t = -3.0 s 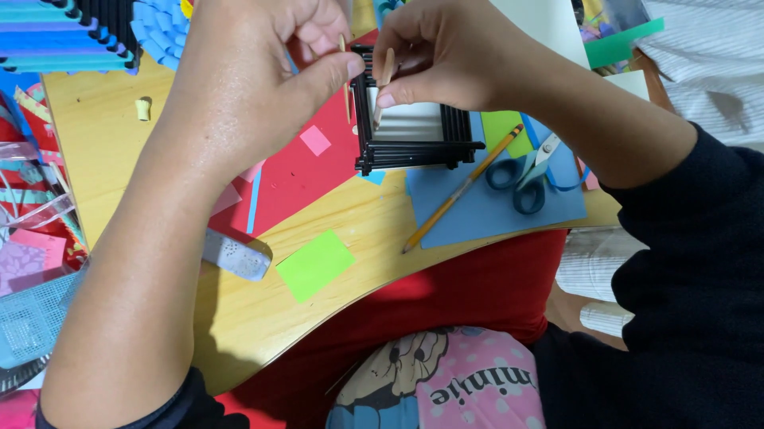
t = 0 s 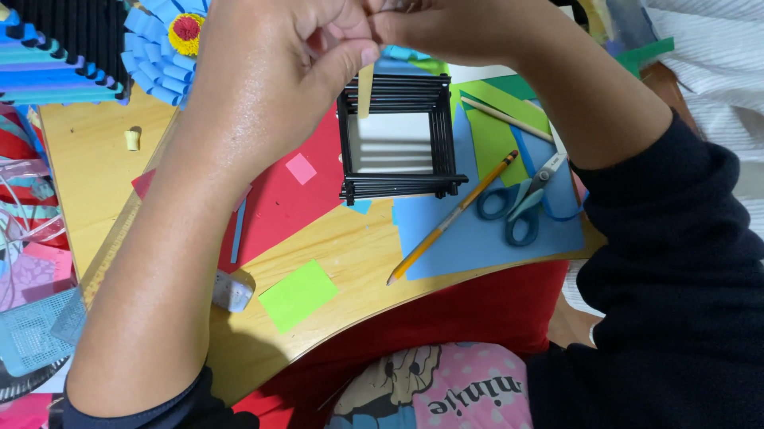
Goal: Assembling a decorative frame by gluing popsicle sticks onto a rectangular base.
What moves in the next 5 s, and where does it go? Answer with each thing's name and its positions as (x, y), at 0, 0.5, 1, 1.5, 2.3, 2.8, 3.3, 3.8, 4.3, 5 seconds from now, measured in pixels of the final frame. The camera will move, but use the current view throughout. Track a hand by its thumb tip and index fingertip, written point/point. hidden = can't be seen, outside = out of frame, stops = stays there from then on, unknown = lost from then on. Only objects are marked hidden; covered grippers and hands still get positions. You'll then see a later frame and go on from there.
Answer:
wide yellowish popsicle stick: (365, 81) (363, 79) (363, 76) (364, 74) (366, 75) (366, 74) (369, 76) (374, 78) (375, 76) (381, 78)
left hand: (371, 46)/(352, 61) (367, 45)/(347, 60) (347, 43)/(323, 54) (350, 40)/(324, 48) (351, 44)/(327, 52) (350, 45)/(330, 50) (355, 54)/(334, 55) (367, 50)/(348, 61) (342, 79)/(350, 87) (341, 79)/(350, 87)

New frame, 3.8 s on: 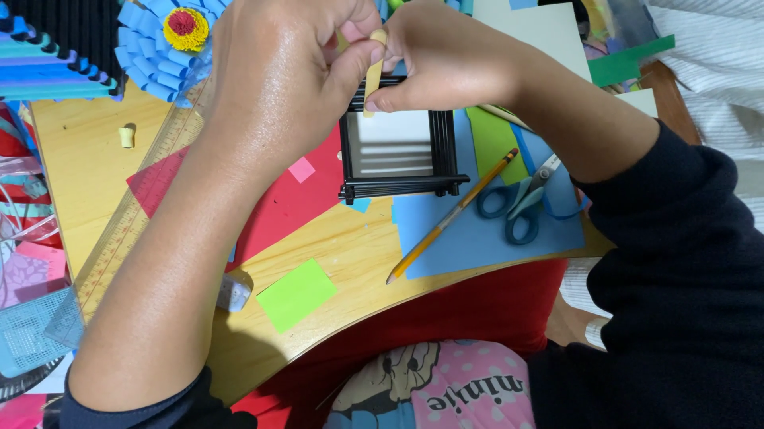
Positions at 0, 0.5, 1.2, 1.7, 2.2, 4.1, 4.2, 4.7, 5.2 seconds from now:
wide yellowish popsicle stick: (374, 74) (374, 72) (380, 74) (393, 74) (403, 73) (291, 6) (266, 15) (240, 27) (250, 40)
small pale popsicle stick: hidden hidden hidden hidden hidden hidden hidden (507, 27) (543, 70)
left hand: (366, 45)/(348, 55) (341, 74)/(349, 83) (340, 74)/(349, 83) (342, 70)/(352, 82) (345, 70)/(351, 85) (293, 11)/(268, 37) (264, 37)/(254, 55) (256, 58)/(237, 59) (261, 60)/(238, 73)
right hand: (369, 105)/(414, 82) (368, 100)/(379, 95) (371, 102)/(366, 99) (384, 104)/(383, 101) (395, 104)/(394, 75) outside (536, 12)/(551, 28) (507, 43)/(528, 93) (478, 154)/(463, 20)

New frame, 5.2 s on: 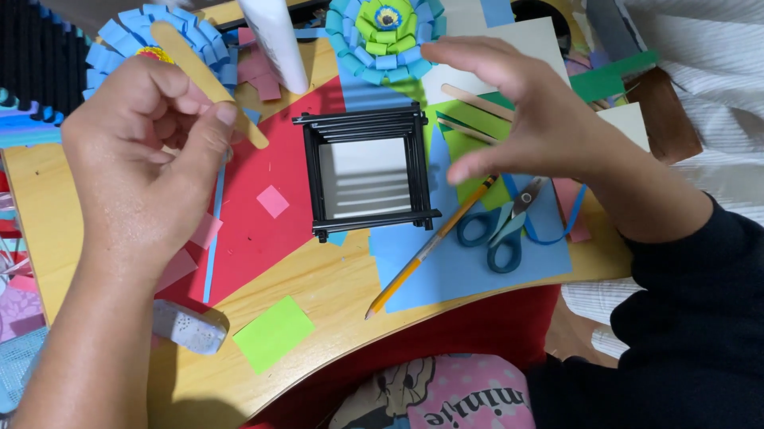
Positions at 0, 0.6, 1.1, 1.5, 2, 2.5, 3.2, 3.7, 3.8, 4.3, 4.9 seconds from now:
wide yellowish popsicle stick: (209, 83) (206, 90) (206, 91) (211, 94) (221, 98) (226, 100) (229, 103) (168, 77) (158, 63) (325, 76) (375, 101)
small pale popsicle stick: (483, 105) (483, 105) (483, 105) (483, 105) (483, 105) (483, 105) (483, 105) (483, 105) (483, 105) (489, 109) (523, 76)
left hand: (223, 101)/(197, 117) (224, 106)/(198, 120) (224, 101)/(199, 121) (226, 101)/(206, 120) (240, 102)/(231, 117) (242, 103)/(238, 119) (245, 104)/(238, 123) (208, 85)/(104, 29) (204, 85)/(59, 13) outside/(277, 73) (370, 75)/(384, 35)
right hand: (454, 183)/(430, 48) (427, 265)/(438, 57) (424, 252)/(436, 54) (421, 249)/(432, 55) (421, 248)/(429, 59) (419, 247)/(426, 60) (421, 248)/(423, 63) (486, 164)/(470, 47) (489, 130)/(486, 77) (478, 97)/(489, 77) (505, 67)/(505, 62)

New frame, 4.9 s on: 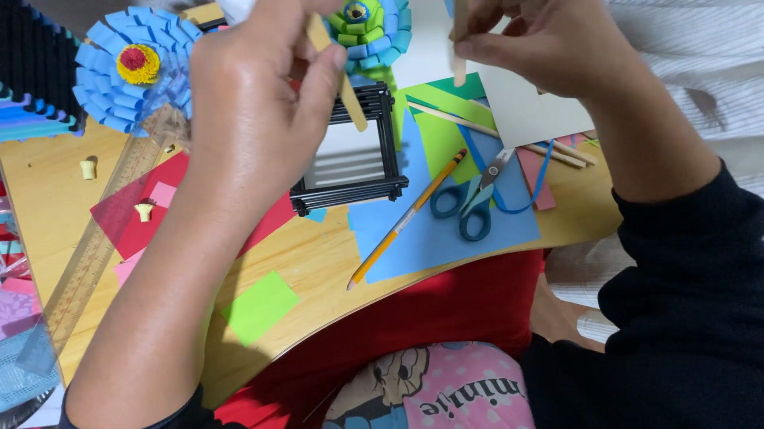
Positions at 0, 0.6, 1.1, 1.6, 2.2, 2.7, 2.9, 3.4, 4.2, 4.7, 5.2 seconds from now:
wide yellowish popsicle stick: (338, 72) (351, 80) (360, 85) (367, 78) (363, 87) (366, 76) (367, 75) (362, 85) (359, 85) (358, 93) (361, 98)
small pale popsicle stick: (461, 38) (396, 108) (404, 95) (398, 77) (380, 75) (378, 75) (378, 77) (379, 77) (375, 77) (374, 73) (373, 82)
left hand: (333, 49)/(340, 9) (351, 84)/(344, 76) (374, 92)/(367, 85) (382, 87)/(371, 89) (373, 74)/(364, 83) (371, 73)/(367, 81) (374, 74)/(362, 81) (372, 72)/(363, 82) (369, 71)/(352, 64) (364, 78)/(350, 71) (366, 83)/(354, 78)
right hand: (462, 48)/(462, 43) (413, 106)/(420, 110) (403, 98)/(408, 100) (397, 90)/(392, 91) (382, 92)/(384, 88) (379, 92)/(382, 90) (379, 95)/(382, 90) (383, 91)/(381, 88) (379, 91)/(378, 88) (382, 81)/(375, 81) (377, 98)/(374, 90)

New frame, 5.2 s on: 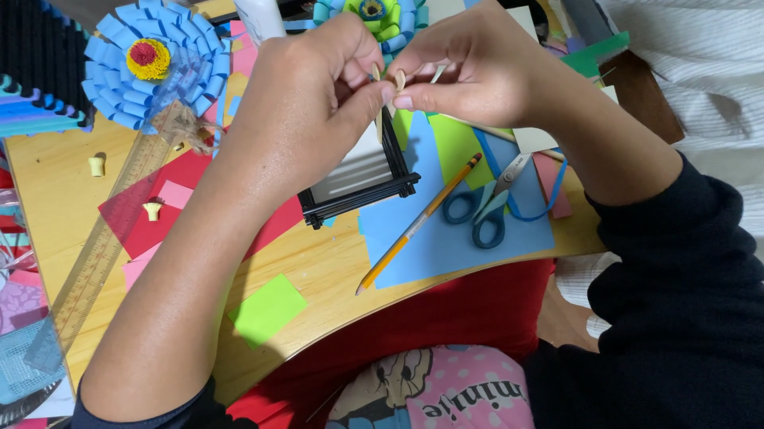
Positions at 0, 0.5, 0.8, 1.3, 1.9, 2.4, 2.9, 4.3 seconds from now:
wide yellowish popsicle stick: (377, 101) (385, 128) (390, 137) (395, 138) (401, 140) (403, 143) (369, 118) (372, 90)
small pale popsicle stick: (398, 92) (410, 118) (414, 127) (417, 136) (417, 146) (416, 149) (415, 97) (395, 86)
left hand: (383, 86)/(372, 81) (397, 127)/(377, 120) (397, 139)/(382, 131) (400, 149)/(390, 145) (403, 148)/(395, 148) (404, 153)/(397, 150) (374, 112)/(355, 108) (375, 78)/(360, 75)
right hand: (393, 101)/(390, 93) (409, 127)/(407, 122) (412, 137)/(407, 133) (414, 145)/(422, 152) (410, 159)/(431, 165) (413, 164)/(426, 168) (420, 95)/(415, 87) (394, 96)/(390, 89)

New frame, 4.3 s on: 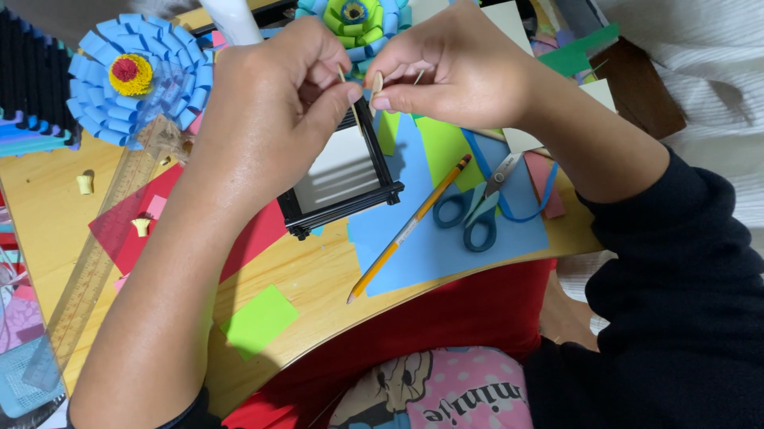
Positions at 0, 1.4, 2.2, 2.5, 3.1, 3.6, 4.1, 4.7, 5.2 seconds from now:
wide yellowish popsicle stick: (350, 98) (351, 98) (352, 103) (350, 105) (352, 103) (355, 108) (357, 118) (344, 143) (278, 244)
small pale popsicle stick: (375, 92) (381, 93) (373, 95) (373, 93) (372, 92) (373, 94) (379, 105) (394, 120) (289, 149)
left hand: (353, 85)/(336, 84) (355, 100)/(340, 93) (357, 94)/(338, 93) (355, 94)/(339, 90) (357, 93)/(342, 90) (359, 101)/(349, 95) (364, 109)/(348, 111) (350, 136)/(328, 138) (283, 219)/(276, 234)
right hand: (375, 102)/(371, 95) (373, 103)/(382, 109) (368, 104)/(377, 106) (369, 106)/(372, 103) (365, 108)/(372, 106) (363, 108)/(387, 112) (373, 115)/(378, 119) (398, 119)/(391, 115) (296, 158)/(316, 176)

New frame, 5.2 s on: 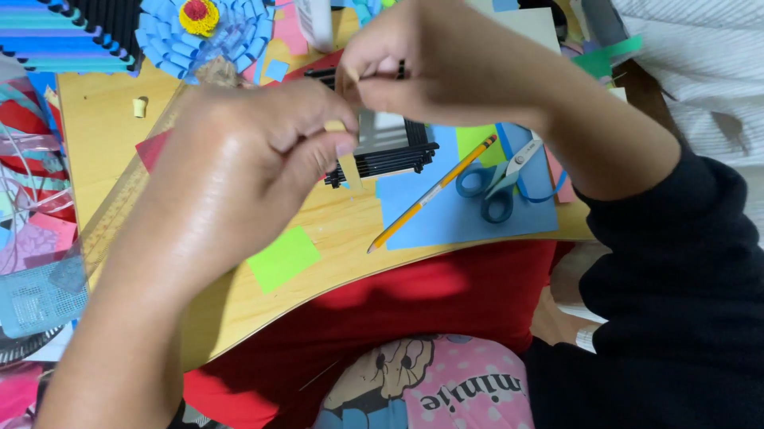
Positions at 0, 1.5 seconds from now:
small pale popsicle stick: (353, 86) (356, 129)
right hand: (358, 95)/(372, 114) (358, 137)/(400, 153)

